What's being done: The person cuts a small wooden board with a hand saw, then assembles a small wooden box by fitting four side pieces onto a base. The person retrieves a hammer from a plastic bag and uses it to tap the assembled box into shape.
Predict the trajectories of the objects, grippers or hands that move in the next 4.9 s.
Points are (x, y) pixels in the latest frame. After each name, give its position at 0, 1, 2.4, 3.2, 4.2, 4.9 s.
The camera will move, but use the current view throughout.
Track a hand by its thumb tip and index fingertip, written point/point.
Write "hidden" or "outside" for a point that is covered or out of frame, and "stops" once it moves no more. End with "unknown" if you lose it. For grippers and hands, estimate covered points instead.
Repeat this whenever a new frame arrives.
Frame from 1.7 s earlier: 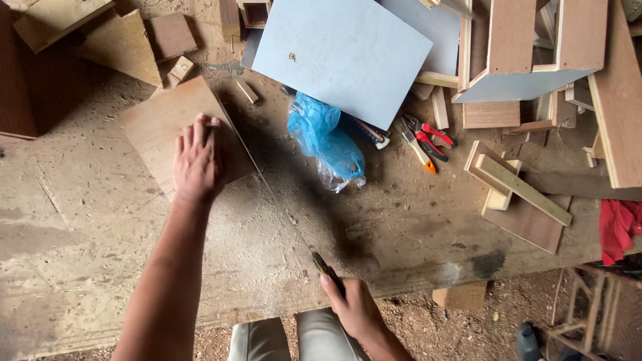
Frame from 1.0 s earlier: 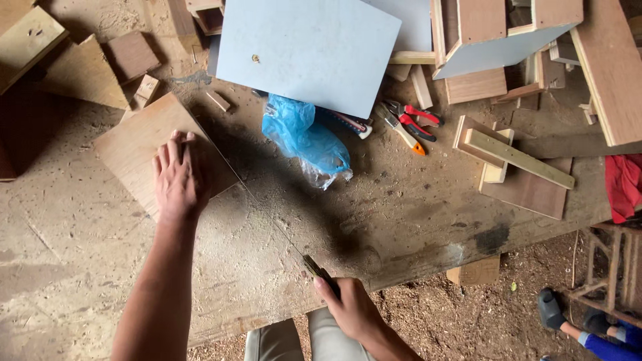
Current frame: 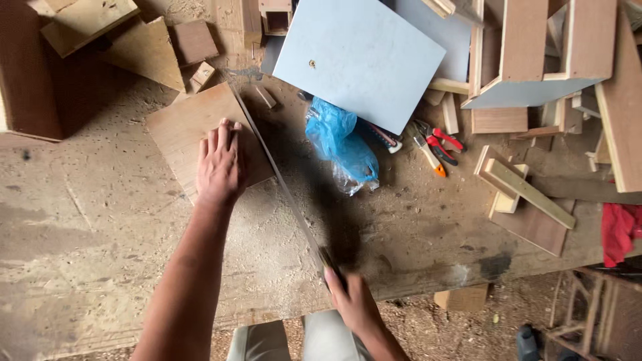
hand saw with black and orange handle: (296, 209) (302, 222) (299, 220) (332, 176) (291, 178) (296, 180)
left hand: (240, 150)/(235, 122) (235, 152)/(232, 123) (226, 142)/(228, 114) (263, 193)/(256, 156) (257, 188)/(252, 151) (267, 179)/(249, 141)
right hand: (328, 267)/(331, 292) (331, 271)/(335, 298) (334, 276)/(333, 298) (374, 251)/(371, 271) (333, 245)/(334, 259) (333, 245)/(334, 259)

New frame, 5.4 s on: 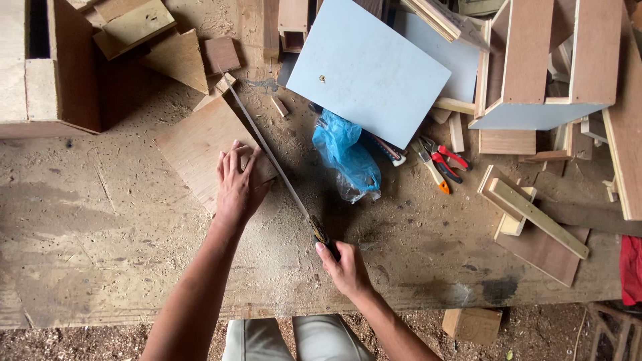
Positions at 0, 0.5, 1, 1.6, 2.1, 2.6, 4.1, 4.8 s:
hand saw with black and orange handle: (286, 183) (285, 181) (283, 181) (283, 181) (296, 204) (295, 203) (301, 207) (305, 212)
left hand: (268, 185)/(258, 145) (264, 193)/(257, 147) (262, 188)/(255, 148) (264, 189)/(256, 148) (261, 190)/(253, 146) (263, 183)/(254, 143) (259, 173)/(255, 142) (267, 186)/(264, 150)
right hand: (323, 248)/(326, 263) (325, 247)/(329, 262) (323, 250)/(326, 264) (322, 255)/(330, 274) (322, 256)/(329, 277) (330, 267)/(326, 282) (342, 272)/(352, 299) (338, 271)/(347, 296)

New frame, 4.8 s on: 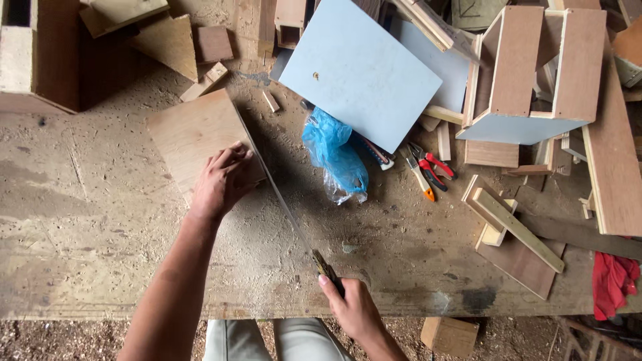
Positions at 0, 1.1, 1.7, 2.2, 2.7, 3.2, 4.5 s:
hand saw with black and orange handle: (291, 216) (280, 197) (281, 204) (298, 192) (293, 173) (293, 165) (310, 164)
square plywood board: (206, 148) (206, 152) (209, 155) (209, 152) (204, 151) (202, 150) (178, 213)
left hand: (253, 187)/(252, 151) (253, 191)/(251, 157) (254, 195)/(255, 160) (253, 192)/(258, 160) (254, 183)/(271, 176) (239, 198)/(256, 167) (87, 175)/(103, 186)
right hand: (322, 276)/(331, 302) (305, 258)/(311, 282) (307, 263)/(311, 284) (328, 258)/(328, 272) (309, 230)/(320, 241) (304, 224)/(318, 229) (314, 232)/(328, 231)

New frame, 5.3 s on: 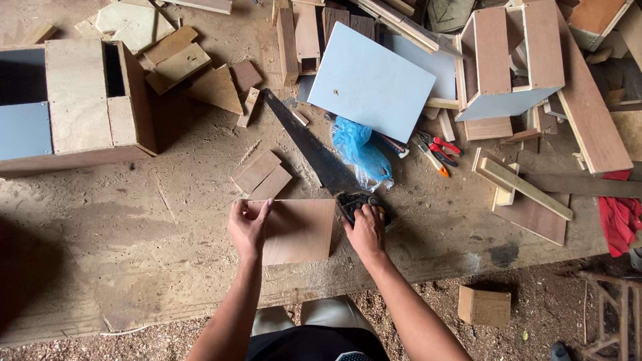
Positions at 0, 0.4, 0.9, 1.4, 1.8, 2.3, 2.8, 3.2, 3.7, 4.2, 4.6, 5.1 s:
square plywood board: (291, 231) (294, 228) (294, 230) (298, 239) (302, 237) (305, 237) (322, 242) (307, 232) (265, 179) (229, 204) (201, 208) (204, 229)
left hand: (271, 203)/(252, 213) (263, 198)/(256, 206) (250, 202)/(255, 208) (258, 206)/(254, 220) (245, 209)/(253, 223) (233, 211)/(245, 221) (258, 217)/(263, 224) (237, 233)/(257, 241) (228, 216)/(200, 202) (202, 223)/(204, 223) (217, 239)/(210, 246) (237, 250)/(236, 253)
right hand: (343, 218)/(357, 218) (313, 206)/(323, 198) (264, 206)/(279, 206) (277, 209)/(286, 207) (334, 208)/(341, 205) (326, 212)/(327, 209) (332, 214)/(327, 213) (318, 196)/(315, 190) (308, 181)/(302, 173) (278, 163)/(277, 158) (262, 208)/(262, 194) (262, 214)/(247, 203)

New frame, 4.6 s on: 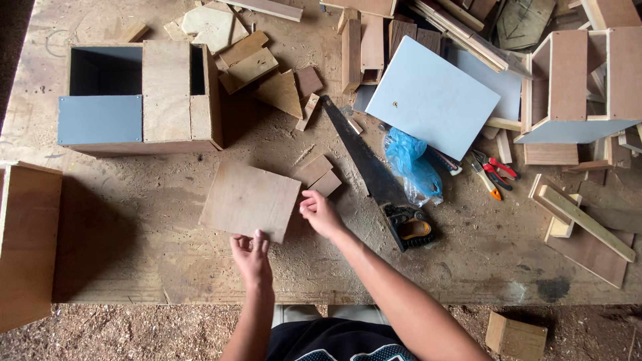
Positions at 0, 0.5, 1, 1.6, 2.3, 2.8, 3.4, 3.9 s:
square plywood board: (251, 201) (249, 220) (255, 223) (257, 221) (252, 223) stops
small rectangular plywood slat: (324, 186) (324, 186) (324, 186) (319, 185) (312, 215) (355, 225) (326, 229) (305, 225)
left hand: (258, 230)/(250, 235) (274, 243)/(272, 246) (275, 252)/(282, 251) (223, 230)/(220, 225) (282, 231)/(267, 212) (348, 236)/(344, 234) (250, 222)/(248, 211) (230, 221)/(217, 213)
right hand: (301, 206)/(303, 193) (299, 212)/(287, 200) (326, 218)/(321, 215) (314, 196)/(342, 164) (332, 209)/(336, 204) (371, 218)/(376, 211) (326, 213)/(328, 204) (305, 201)/(301, 204)

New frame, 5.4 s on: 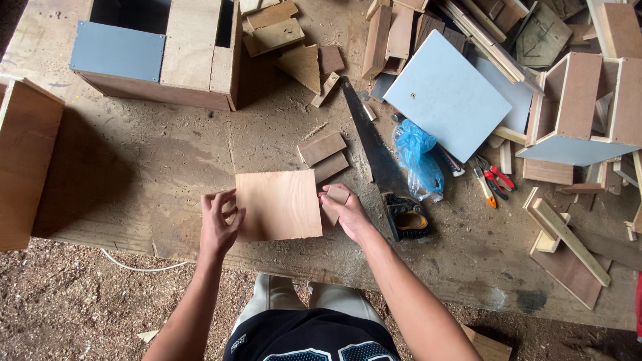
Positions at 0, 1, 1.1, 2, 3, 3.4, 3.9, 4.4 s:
square plywood board: (278, 205) (268, 197) (272, 195) (288, 192) (313, 196) (327, 199) (338, 207) (353, 223)
left hand: (245, 210)/(234, 192) (221, 183)/(222, 179) (223, 180)/(225, 177) (244, 183)/(231, 163) (264, 190)/(257, 170) (276, 189)/(271, 171) (283, 202)/(273, 188) (308, 218)/(291, 199)
right hand: (322, 199)/(324, 190) (313, 223)/(312, 198) (316, 224)/(330, 188) (317, 225)/(323, 195) (337, 225)/(343, 198) (345, 229)/(353, 203) (354, 233)/(360, 204) (358, 246)/(363, 216)

